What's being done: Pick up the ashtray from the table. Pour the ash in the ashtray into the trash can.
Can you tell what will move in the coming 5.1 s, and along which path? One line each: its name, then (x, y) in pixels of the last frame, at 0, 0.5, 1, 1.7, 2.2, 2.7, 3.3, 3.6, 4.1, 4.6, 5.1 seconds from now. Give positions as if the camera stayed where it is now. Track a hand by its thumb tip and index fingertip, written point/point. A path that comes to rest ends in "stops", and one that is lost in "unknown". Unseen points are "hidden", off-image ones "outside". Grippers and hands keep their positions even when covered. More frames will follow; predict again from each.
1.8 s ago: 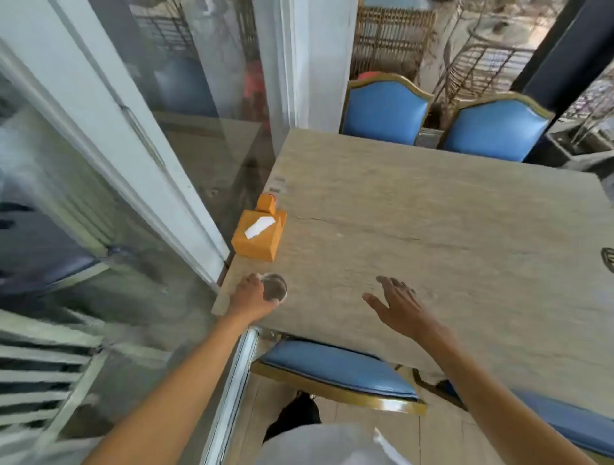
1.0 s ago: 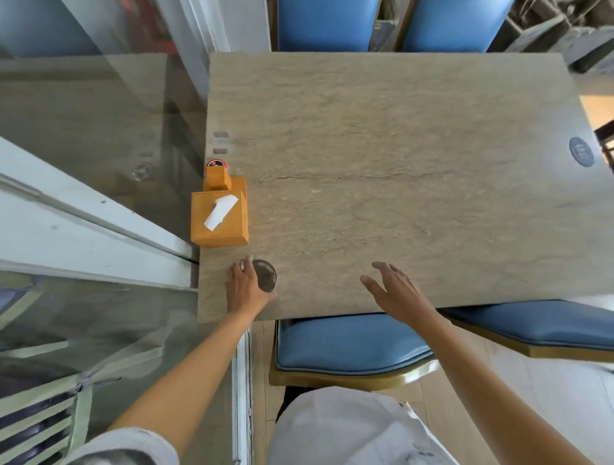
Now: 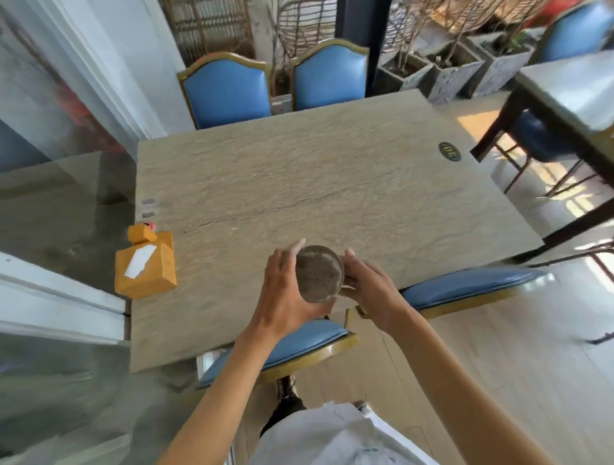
round metal ashtray: (319, 273) (500, 314) (578, 288) outside outside outside outside (578, 154) (531, 177) (498, 206) (485, 217)
left hand: (340, 302)/(305, 241) (532, 364)/(484, 258) (545, 281)/(529, 246) (567, 235)/(559, 221) outside/(608, 212) outside/(594, 196) (548, 181)/(526, 183) (533, 188)/(511, 194) (503, 213)/(496, 218) (468, 227)/(458, 231) (460, 232)/(454, 234)
right hand: (349, 252)/(326, 267) (537, 295)/(489, 295) outside/(559, 265) outside outside outside outside/(608, 144) (579, 138)/(560, 154) (530, 168)/(520, 176) (495, 197)/(490, 205) (480, 210)/(481, 218)

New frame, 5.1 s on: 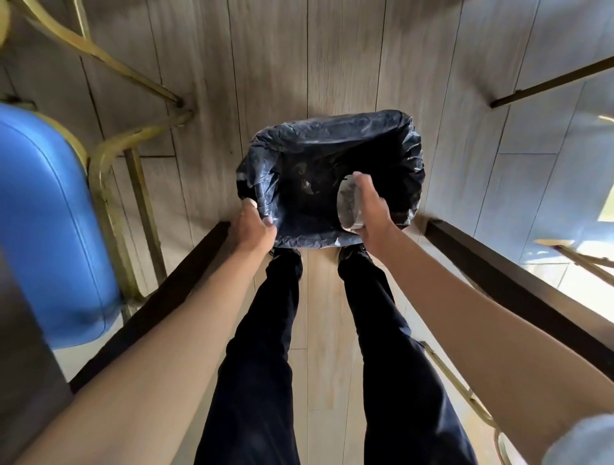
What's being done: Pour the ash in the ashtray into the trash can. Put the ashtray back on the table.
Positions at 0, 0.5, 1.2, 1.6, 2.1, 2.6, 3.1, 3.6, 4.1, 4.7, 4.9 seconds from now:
round metal ashtray: (350, 202) (352, 202) (353, 201) (352, 206) (372, 180) (353, 219) (348, 200) (353, 191) (363, 204) (520, 367) hidden
left hand: (266, 217)/(255, 210) (269, 223)/(259, 215) (269, 222)/(259, 214) (270, 223)/(265, 217) (269, 223)/(264, 219) (268, 225)/(263, 218) (267, 224)/(263, 216) (268, 223)/(263, 216) (274, 224)/(260, 218) (351, 418)/(336, 342) unknown
right hand: (353, 178)/(342, 199) (338, 181)/(360, 184) (328, 211)/(367, 185) (329, 221)/(365, 189) (385, 159)/(364, 169) (338, 234)/(347, 214) (334, 207)/(347, 195) (358, 173)/(346, 174) (375, 184)/(360, 186) outside/(496, 312) unknown

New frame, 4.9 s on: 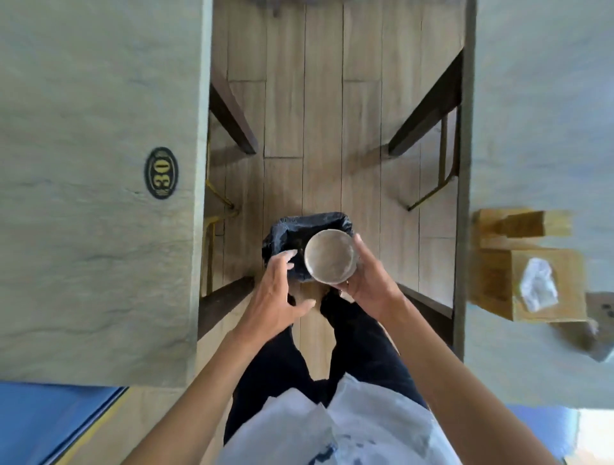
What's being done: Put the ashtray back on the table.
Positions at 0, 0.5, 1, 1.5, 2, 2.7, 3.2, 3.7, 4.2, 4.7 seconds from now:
round metal ashtray: (331, 256) (330, 326) outside outside outside outside outside outside outside outside
left hand: (315, 303)/(296, 253) (358, 365)/(313, 285) outside outside outside outside outside outside outside outside
right hand: (357, 236)/(329, 241) (347, 284)/(319, 310) outside outside outside outside outside outside outside outside

